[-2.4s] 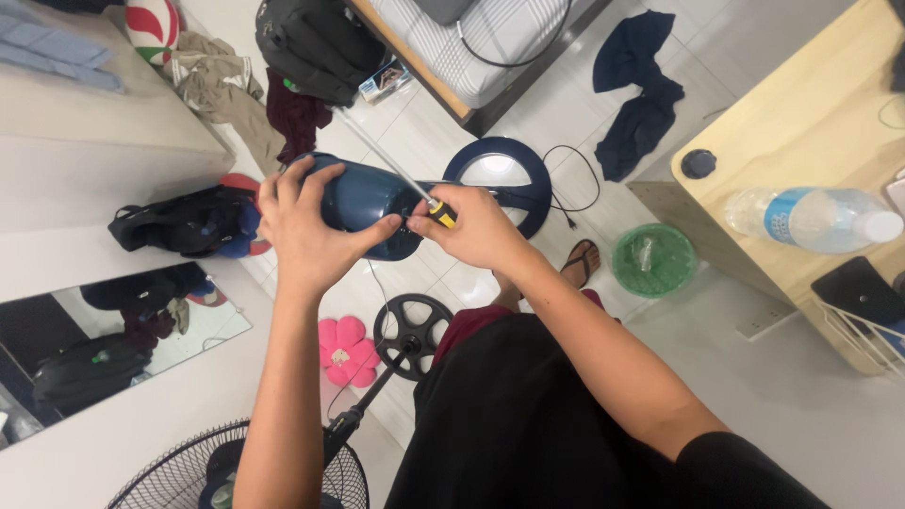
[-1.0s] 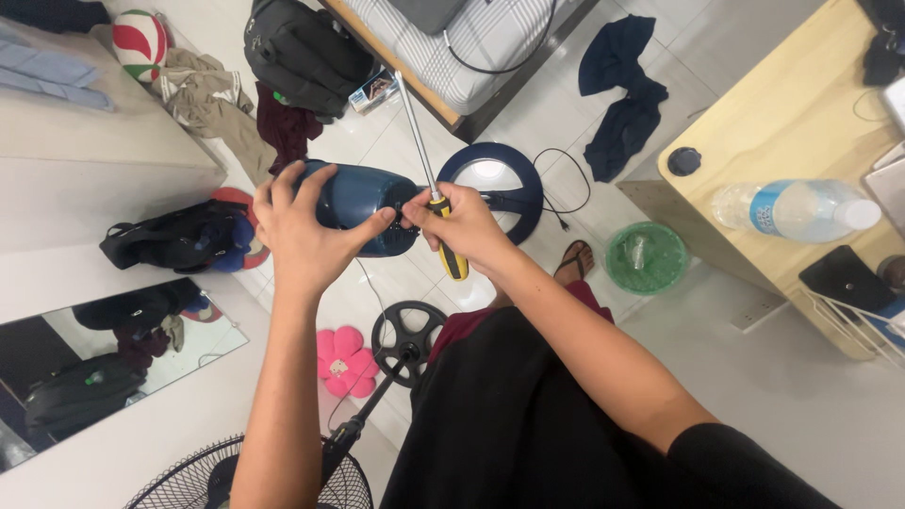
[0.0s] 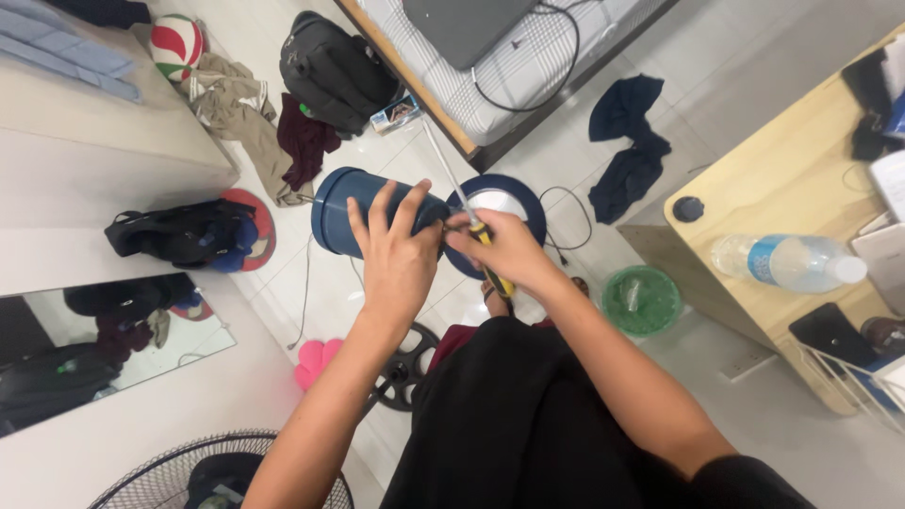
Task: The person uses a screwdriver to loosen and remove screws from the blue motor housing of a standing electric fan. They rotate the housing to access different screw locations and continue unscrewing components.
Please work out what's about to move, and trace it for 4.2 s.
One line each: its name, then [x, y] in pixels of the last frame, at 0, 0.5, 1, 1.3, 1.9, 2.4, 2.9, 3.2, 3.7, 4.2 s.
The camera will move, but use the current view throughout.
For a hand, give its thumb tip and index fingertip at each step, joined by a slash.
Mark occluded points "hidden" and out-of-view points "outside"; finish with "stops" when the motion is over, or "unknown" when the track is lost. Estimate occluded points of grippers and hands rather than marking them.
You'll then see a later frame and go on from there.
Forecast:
yellow and black screwdriver: [470, 216] [524, 286] [526, 291] [530, 290] [535, 261] [546, 269] [548, 253] [541, 261] stops
left hand: [437, 235]/[437, 230] [435, 239]/[436, 239] [433, 241]/[437, 235] [433, 243]/[438, 235] [434, 240]/[436, 233] [433, 244]/[437, 226] [440, 243]/[437, 231] [440, 248]/[438, 227] [421, 284]/[416, 205] [421, 279]/[417, 204]
right hand: [454, 239]/[453, 227] [530, 307]/[510, 269] [535, 312]/[513, 276] [538, 310]/[517, 276] [551, 289]/[528, 256] [548, 257]/[531, 264] [567, 256]/[555, 242] [605, 308]/[591, 264] [595, 301]/[607, 247] [599, 295]/[615, 257]

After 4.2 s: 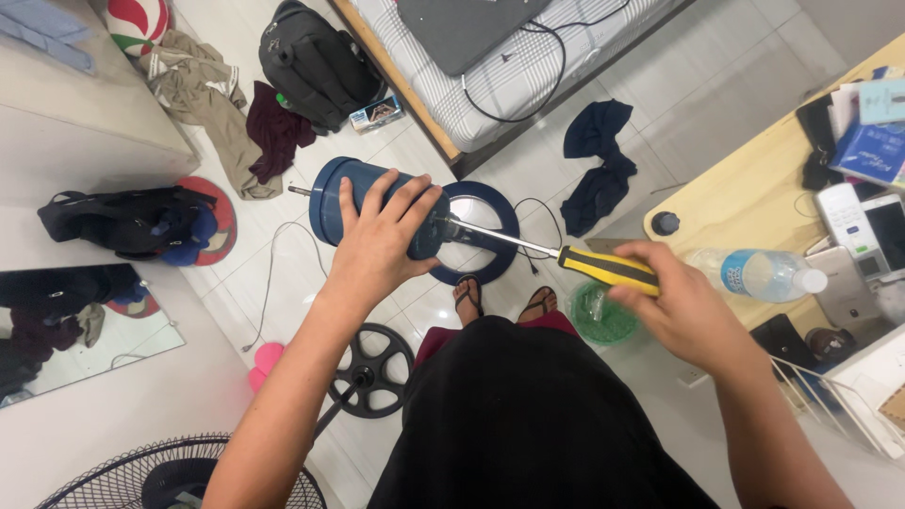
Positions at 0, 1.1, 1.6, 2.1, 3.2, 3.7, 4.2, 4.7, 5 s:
right hand: [611, 288]/[625, 253] [614, 276]/[618, 238] [606, 281]/[620, 241] [603, 280]/[611, 242] [593, 268]/[597, 239] [583, 281]/[593, 251] [584, 272]/[593, 242] [583, 273]/[589, 242] [586, 252]/[589, 230]

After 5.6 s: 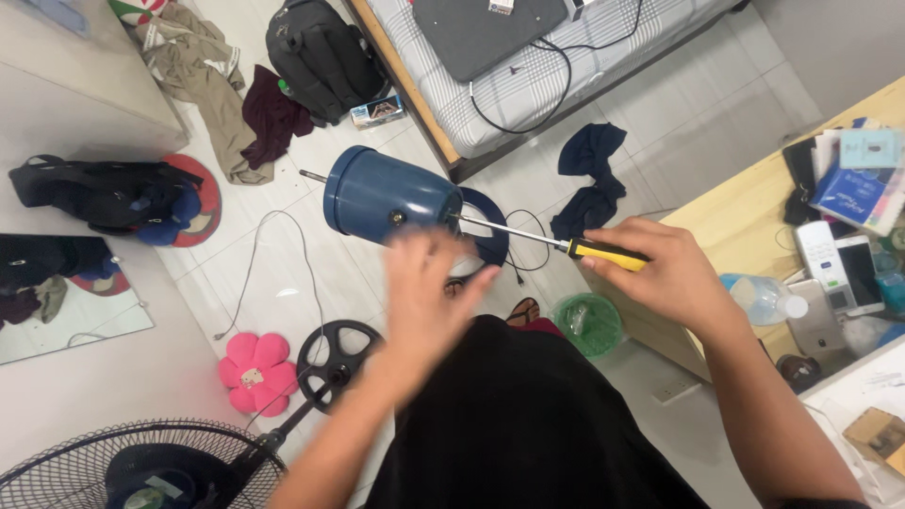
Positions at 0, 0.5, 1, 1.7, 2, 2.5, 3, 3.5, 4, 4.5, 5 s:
yellow and black screwdriver: [564, 246] [559, 263] [570, 255] [567, 247] [568, 256] [566, 261] [572, 267] [576, 259] [570, 253] stops
left hand: [495, 284]/[476, 245] [517, 237]/[533, 234] [521, 230]/[534, 232] [515, 226]/[530, 232] [521, 236]/[536, 240] [515, 235]/[530, 237] [512, 235]/[527, 239] [500, 221]/[518, 223] [485, 216]/[502, 218] [482, 214]/[495, 211] [478, 219]/[490, 218]
right hand: [586, 268]/[587, 239] [587, 276]/[595, 261] [633, 300]/[630, 256] [627, 289]/[633, 249] [629, 291]/[632, 255] [623, 290]/[620, 262] [630, 295]/[624, 269] [628, 292]/[628, 253] [630, 286]/[631, 250] [633, 288]/[635, 251] [637, 278]/[633, 256]

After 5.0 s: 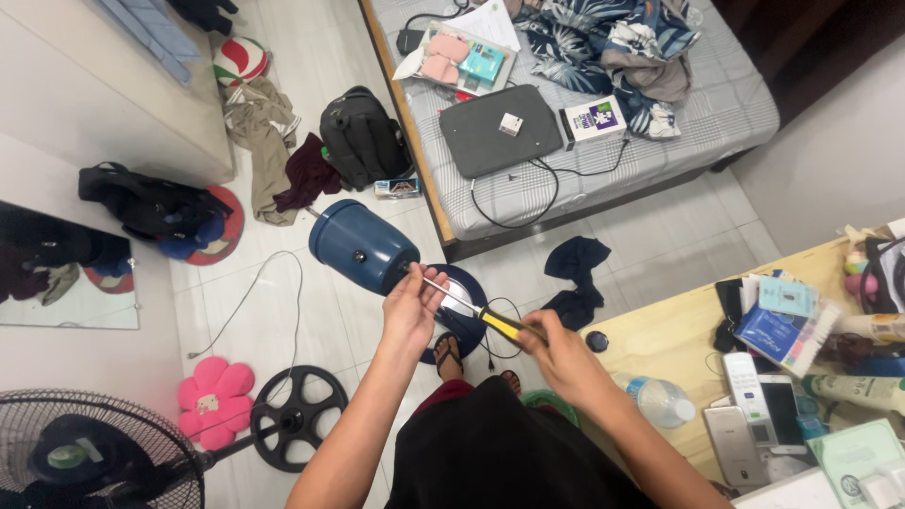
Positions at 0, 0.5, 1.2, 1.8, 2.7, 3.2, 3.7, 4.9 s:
yellow and black screwdriver: [477, 310] [474, 316] [462, 309] [461, 307] [470, 308] [475, 314] [507, 308] [510, 299]
left hand: [415, 268]/[427, 271] [424, 269]/[435, 269] [413, 264]/[424, 262] [406, 262]/[417, 264] [415, 269]/[425, 270] [421, 271]/[432, 274] [383, 290]/[396, 290] [351, 269]/[375, 269]
right hand: [517, 338]/[525, 322] [507, 336]/[508, 336] [497, 326]/[494, 324] [500, 320]/[494, 330] [512, 307]/[499, 337] [517, 319]/[506, 345] [528, 335]/[515, 331] [530, 326]/[519, 319]

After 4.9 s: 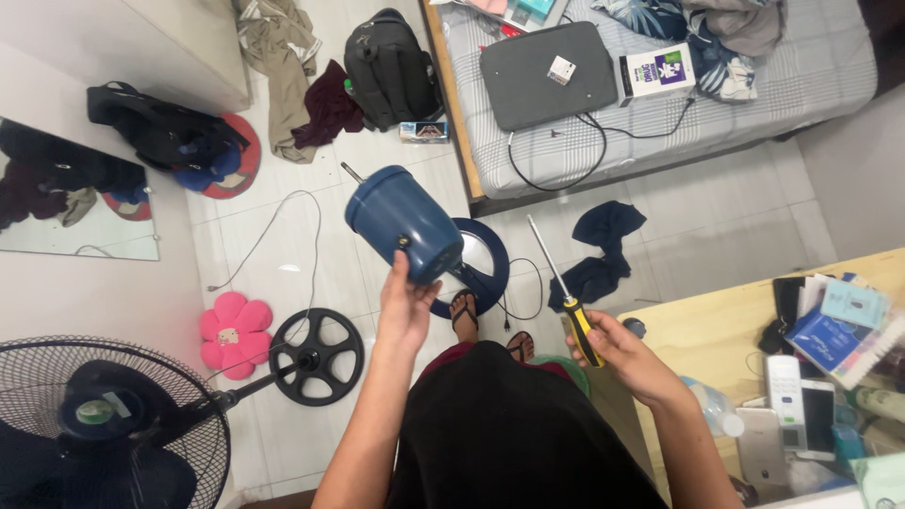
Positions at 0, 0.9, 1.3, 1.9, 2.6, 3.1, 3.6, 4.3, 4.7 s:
yellow and black screwdriver: [567, 297] [550, 305] [520, 325] [518, 324] [522, 321] stops
right hand: [589, 331]/[573, 318] [577, 338]/[560, 323] [548, 351]/[533, 329] [543, 352]/[530, 330] [546, 349]/[533, 325] stops

